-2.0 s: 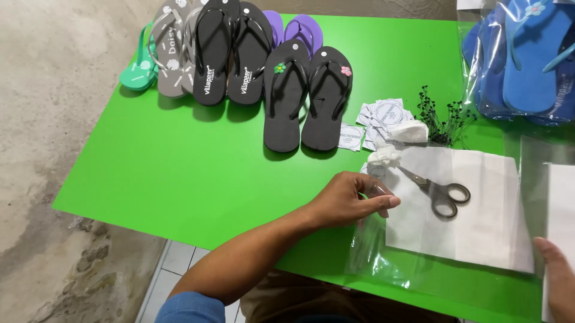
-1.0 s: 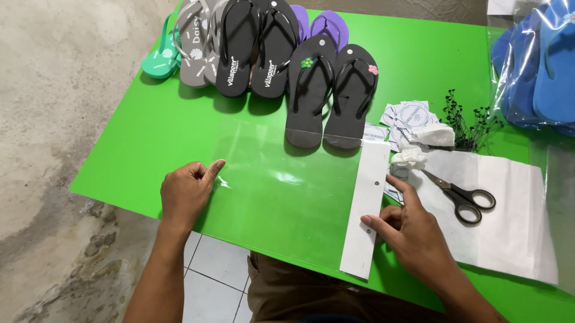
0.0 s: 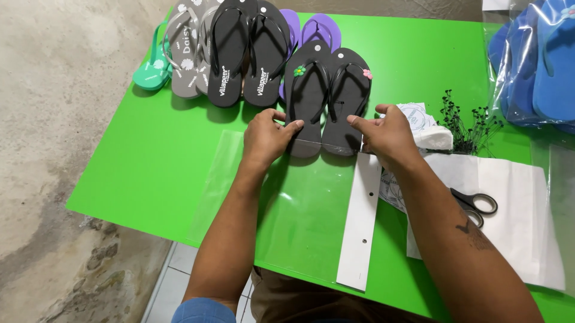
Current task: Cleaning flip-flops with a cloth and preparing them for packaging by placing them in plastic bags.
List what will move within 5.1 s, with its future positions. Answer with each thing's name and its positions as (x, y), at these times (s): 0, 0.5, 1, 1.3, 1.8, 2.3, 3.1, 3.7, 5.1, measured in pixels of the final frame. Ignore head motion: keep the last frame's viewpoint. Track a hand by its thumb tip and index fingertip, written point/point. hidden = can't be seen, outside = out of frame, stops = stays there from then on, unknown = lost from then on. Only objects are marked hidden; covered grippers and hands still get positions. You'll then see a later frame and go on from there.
black flip-flop with green flower: (306, 97) (315, 45) (401, 76) (417, 105) (413, 97) (420, 93) (464, 158) (484, 111) (460, 116)
black flip-flop with pink flower: (346, 101) (389, 42) (486, 75) (496, 104) (489, 109) (492, 107) (473, 220) (456, 180) (439, 184)
left hand: (298, 125)/(284, 120) (309, 88)/(293, 78) (402, 153)/(386, 133) (417, 176)/(402, 157) (421, 173)/(409, 161) (424, 176)/(413, 159) (387, 220)/(388, 200) (396, 153)/(387, 139) (375, 135)/(375, 131)
right hand: (351, 118)/(381, 112) (373, 81)/(389, 74) (480, 111)/(480, 103) (460, 149)/(482, 136) (459, 150)/(474, 138) (461, 149)/(476, 138) (571, 141)/(556, 138) (572, 133)/(568, 143) (549, 143)/(535, 135)

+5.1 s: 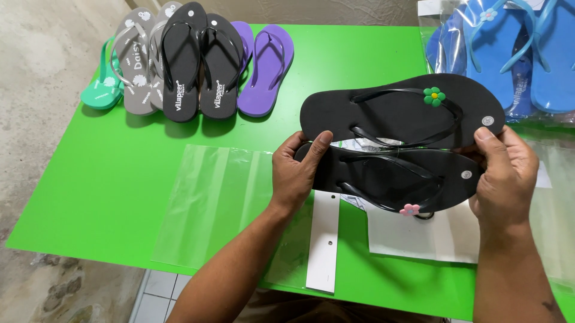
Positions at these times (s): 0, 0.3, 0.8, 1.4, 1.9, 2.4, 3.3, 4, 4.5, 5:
clear plastic bag with white header card: (246, 214) (246, 214) (246, 214) (246, 214) (246, 214) (246, 214) (233, 209) (225, 201) (243, 211) (250, 208)
black flip-flop with green flower: (402, 113) (405, 118) (405, 122) (401, 120) (400, 121) (442, 101) (392, 146) (390, 155) (370, 152) (317, 181)
black flip-flop with pink flower: (391, 178) (391, 181) (390, 184) (388, 182) (388, 181) (407, 151) (404, 214) (395, 215) (371, 218) (337, 235)
left hand: (327, 136)/(329, 132) (329, 137)/(329, 140) (332, 138)/(330, 142) (328, 136)/(329, 138) (328, 130)/(330, 142) (355, 224)/(332, 195) (307, 203)/(295, 169) (292, 199)/(293, 161) (311, 198)/(310, 155) (324, 193)/(324, 147)
right hand: (480, 131)/(469, 125) (485, 142)/(481, 149) (480, 124)/(465, 125) (467, 128)/(460, 140) (462, 127)/(456, 127) (509, 119)/(498, 118) (459, 136)/(442, 136) (446, 146)/(441, 148) (424, 151)/(421, 154) (372, 183)/(393, 220)

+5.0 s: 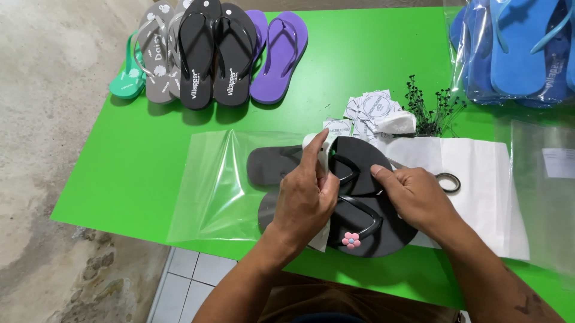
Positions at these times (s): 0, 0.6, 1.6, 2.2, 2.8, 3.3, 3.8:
clear plastic bag with white header card: (253, 188) (258, 172) (262, 175) (257, 176) (253, 175) (276, 147) (272, 154)
black flip-flop with green flower: (323, 166) (322, 155) (312, 155) (303, 155) (295, 155) (320, 135) (314, 139)
black flip-flop with pink flower: (341, 220) (331, 211) (316, 200) (303, 197) (275, 200) (303, 168) (299, 178)
left hand: (326, 176)/(326, 129) (312, 224)/(303, 167) (322, 220)/(332, 192) (342, 219)/(332, 185) (337, 170)/(327, 131) (323, 193)/(331, 159) (323, 226)/(326, 197)
right hand: (379, 168)/(399, 206) (375, 167)/(381, 186) (373, 166)/(373, 177) (356, 174)/(356, 173) (344, 190)/(342, 169) (355, 178)/(358, 156) (342, 194)/(347, 156)

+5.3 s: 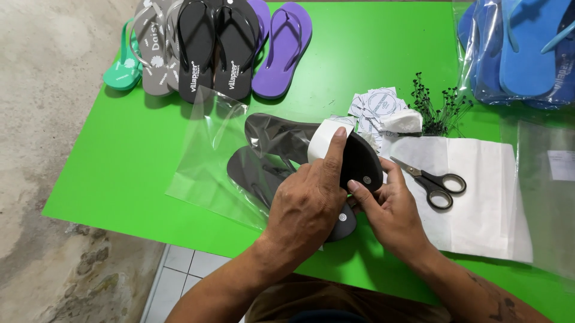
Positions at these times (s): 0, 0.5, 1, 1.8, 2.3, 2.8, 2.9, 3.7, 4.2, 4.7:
clear plastic bag with white header card: (258, 166) (257, 174) (287, 185) (306, 192) (314, 191) (314, 193) (315, 192) (319, 192) stops
black flip-flop with green flower: (310, 146) (306, 155) (299, 159) (300, 155) (301, 159) (300, 160) (299, 161) (304, 159) stops
black flip-flop with pink flower: (274, 187) (270, 192) (279, 210) (262, 204) (293, 207) stops
left hand: (341, 175)/(340, 135) (336, 169)/(339, 133) (360, 201)/(384, 166) (336, 187)/(297, 134) (239, 154)/(229, 145) (236, 153)/(234, 138) (237, 153)/(233, 138) (231, 160)/(225, 138) (251, 162)/(249, 138) (256, 165)/(248, 137)
right hand: (353, 185)/(365, 162) (355, 188)/(349, 166) (349, 202)/(339, 176) (333, 207)/(333, 158) (337, 193)/(365, 147) (355, 183)/(361, 154) (339, 195)/(355, 152) (348, 196)/(345, 206) (332, 227)/(325, 177) (336, 229)/(334, 185)

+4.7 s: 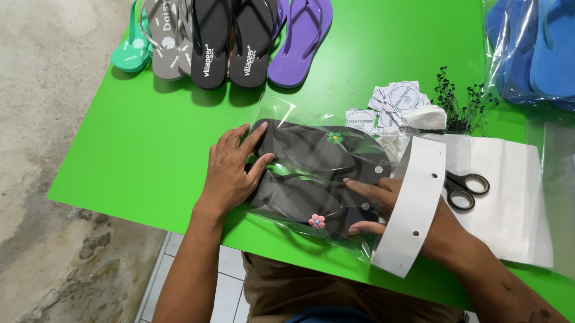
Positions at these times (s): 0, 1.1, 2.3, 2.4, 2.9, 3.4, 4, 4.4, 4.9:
clear plastic bag with white header card: (337, 183) (333, 189) (330, 189) (331, 189) (330, 188) (325, 191) stops
square paper label with round logo: (360, 121) (360, 121) (360, 121) (360, 121) (360, 121) (366, 122) (366, 123) (365, 122) (418, 132)
left hand: (271, 157)/(264, 127) (246, 142)/(239, 119) (275, 168)/(264, 125) (276, 168)/(264, 124) (305, 124)/(298, 108) (364, 129)/(369, 109) (364, 130)/(371, 111) (370, 112)/(368, 106) (413, 112)/(407, 109)
right hand: (354, 226)/(351, 181) (374, 168)/(368, 177) (347, 225)/(358, 159) (364, 217)/(366, 165) (438, 159)/(447, 144) (382, 194)/(392, 176) (379, 196)/(389, 179) (382, 195)/(391, 178) (430, 150)/(440, 133)

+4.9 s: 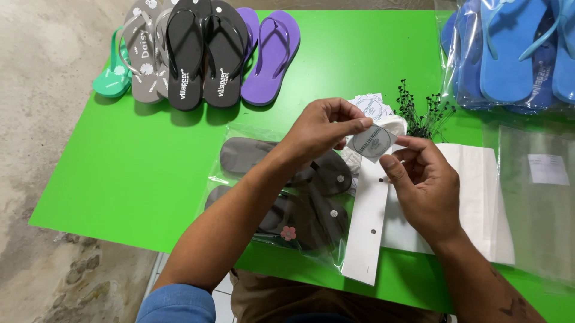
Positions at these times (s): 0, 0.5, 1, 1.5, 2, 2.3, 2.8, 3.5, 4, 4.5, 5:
clear plastic bag with white header card: (295, 202) (295, 202) (295, 202) (295, 202) (288, 200) (282, 198) (282, 200) (299, 199) (300, 203) (324, 209) (339, 201)
black flip-flop with green flower: (279, 163) (279, 163) (279, 163) (279, 163) (279, 163) (279, 163) (279, 163) (279, 163) (279, 171) (282, 199) (298, 204)
black flip-flop with pink flower: (282, 220) (282, 220) (282, 220) (282, 220) (282, 220) (282, 220) (282, 220) (282, 220) (273, 226) (325, 249) (362, 223)
square paper label with round logo: (372, 142) (376, 155) (376, 150) (364, 176) (418, 144) (407, 195) (330, 199) (329, 197) (329, 197) (349, 183) (347, 158)
left hand: (366, 123)/(363, 121) (365, 147)/(365, 127) (366, 153)/(364, 123) (367, 167)/(374, 126) (369, 255)/(377, 207) (362, 241)/(376, 223) (362, 245)/(372, 250) (254, 206)/(236, 171) (256, 164)/(242, 132) (331, 131)/(339, 141) (303, 118)/(310, 126)
right hand: (384, 158)/(393, 142) (394, 147)/(385, 166) (388, 152)/(384, 166) (376, 166)/(376, 169) (439, 141)/(434, 153) (424, 187)/(423, 204) (370, 197)/(368, 216) (364, 219)/(375, 225) (374, 220)/(374, 189) (396, 167)/(385, 144) (414, 146)/(409, 151)

